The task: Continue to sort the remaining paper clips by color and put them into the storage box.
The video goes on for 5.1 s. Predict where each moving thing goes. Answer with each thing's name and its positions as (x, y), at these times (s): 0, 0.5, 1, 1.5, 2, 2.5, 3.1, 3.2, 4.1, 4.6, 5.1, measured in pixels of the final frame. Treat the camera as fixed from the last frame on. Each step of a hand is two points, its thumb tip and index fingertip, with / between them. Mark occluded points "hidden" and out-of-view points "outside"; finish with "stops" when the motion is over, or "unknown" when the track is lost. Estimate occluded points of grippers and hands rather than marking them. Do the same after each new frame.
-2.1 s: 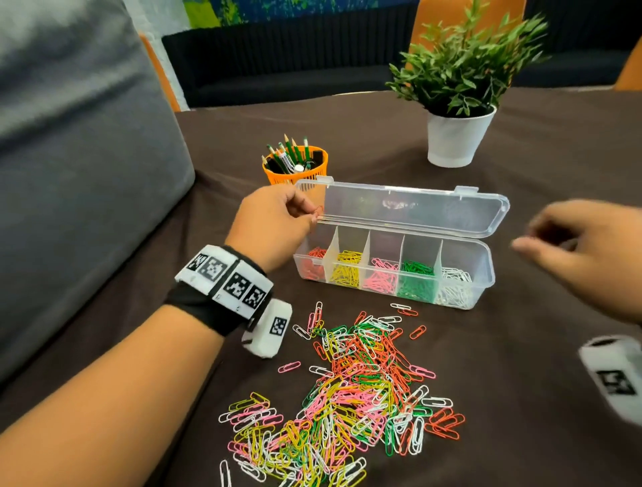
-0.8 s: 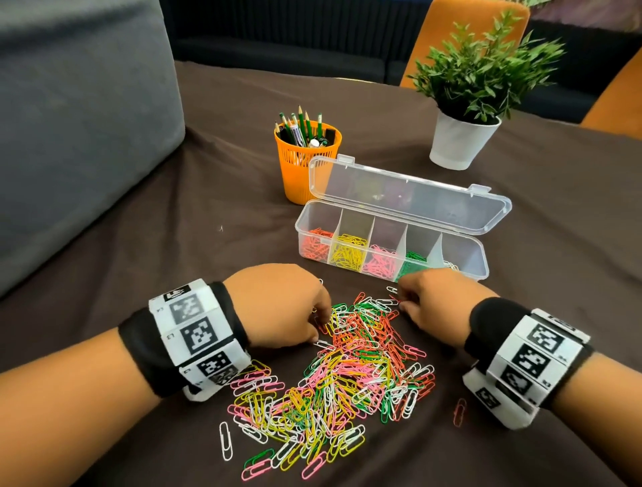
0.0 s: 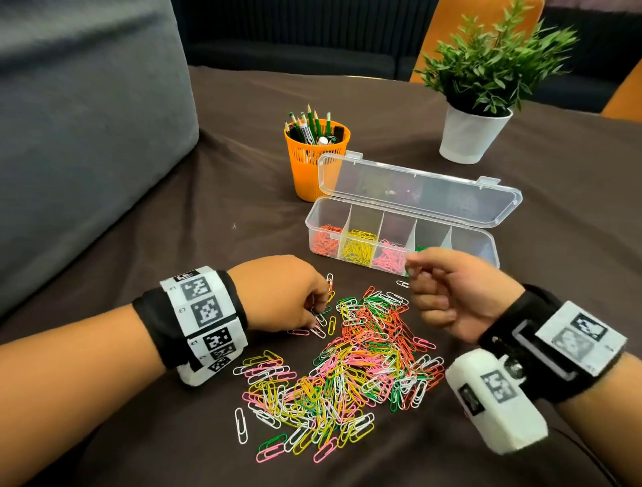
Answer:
red paper clip: hidden hidden hidden hidden hidden hidden (260, 303) (272, 288) hidden hidden hidden
left hand: (319, 320)/(320, 309) (294, 314)/(295, 308) (295, 329)/(291, 328) (271, 302)/(273, 300) (267, 313)/(266, 299) (255, 313)/(259, 307) (252, 301)/(255, 303) (266, 292)/(268, 290) (304, 250)/(313, 224) (232, 444)/(276, 318) (237, 429)/(261, 384)
right hand: (407, 260)/(421, 272) (370, 285)/(371, 289) (380, 298)/(379, 304) (384, 280)/(390, 278) (337, 277)/(342, 281) (341, 278)/(345, 284) (373, 273)/(378, 265) (385, 274)/(387, 266) (312, 211)/(302, 216) (480, 330)/(472, 323) (472, 393)/(476, 391)

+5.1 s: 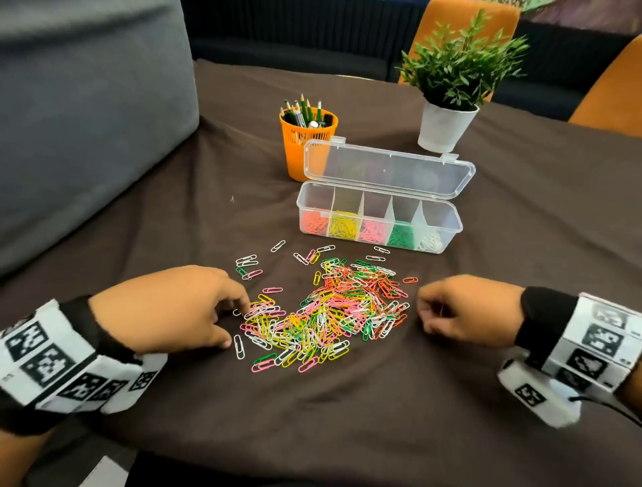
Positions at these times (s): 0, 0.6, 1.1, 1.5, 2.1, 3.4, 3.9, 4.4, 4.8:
bunch of red paper clips: hidden hidden hidden hidden hidden hidden hidden (294, 200) (306, 186)
bunch of red paper clips: hidden hidden hidden hidden hidden hidden (410, 248) (401, 220) hidden
left hand: (236, 347)/(256, 315) (294, 319)/(292, 313) (290, 282)/(280, 270) (328, 295)/(333, 295) (391, 261)/(393, 263) (330, 272)/(333, 274) (337, 259)/(329, 263) (287, 173)/(321, 182) (284, 130)/(316, 156)
right hand: (430, 327)/(432, 324) (416, 257)/(424, 265) (426, 252)/(414, 241) (428, 238)/(432, 252) (424, 247)/(434, 254) (381, 274)/(389, 273) (411, 252)/(418, 249) (443, 165)/(377, 194) (369, 149)/(364, 171)

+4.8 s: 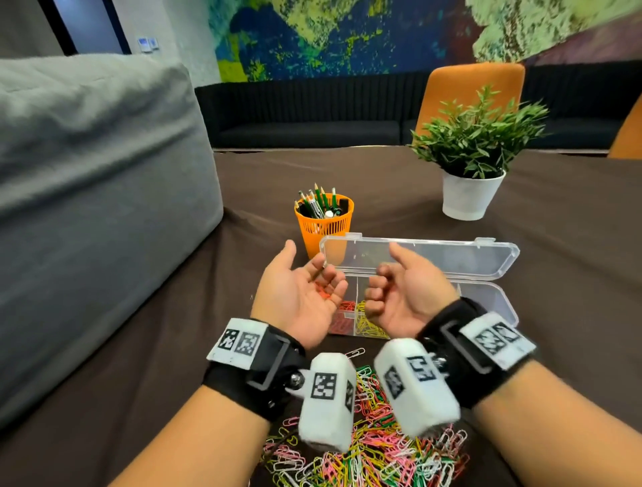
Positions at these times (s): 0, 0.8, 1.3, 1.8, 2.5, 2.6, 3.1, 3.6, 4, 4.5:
bunch of red paper clips: hidden hidden hidden hidden (452, 365) (447, 371) (459, 370) (472, 369) (483, 369) (479, 369)
left hand: (295, 237)/(331, 258) (350, 377)/(352, 372) (324, 400)/(320, 405) (356, 402)/(358, 395) (343, 387)/(354, 381) (341, 389)/(350, 382) (348, 390)/(343, 393) (348, 396)/(345, 400) (332, 355)/(329, 338) (383, 369)/(388, 371)
right hand: (388, 244)/(386, 271) (429, 368)/(422, 365) (425, 403)/(430, 407) (425, 422)/(439, 419) (465, 383)/(450, 366) (467, 388)/(448, 370) (420, 390)/(453, 391) (422, 407)/(427, 408) (472, 370)/(473, 359) (477, 364)/(467, 350)

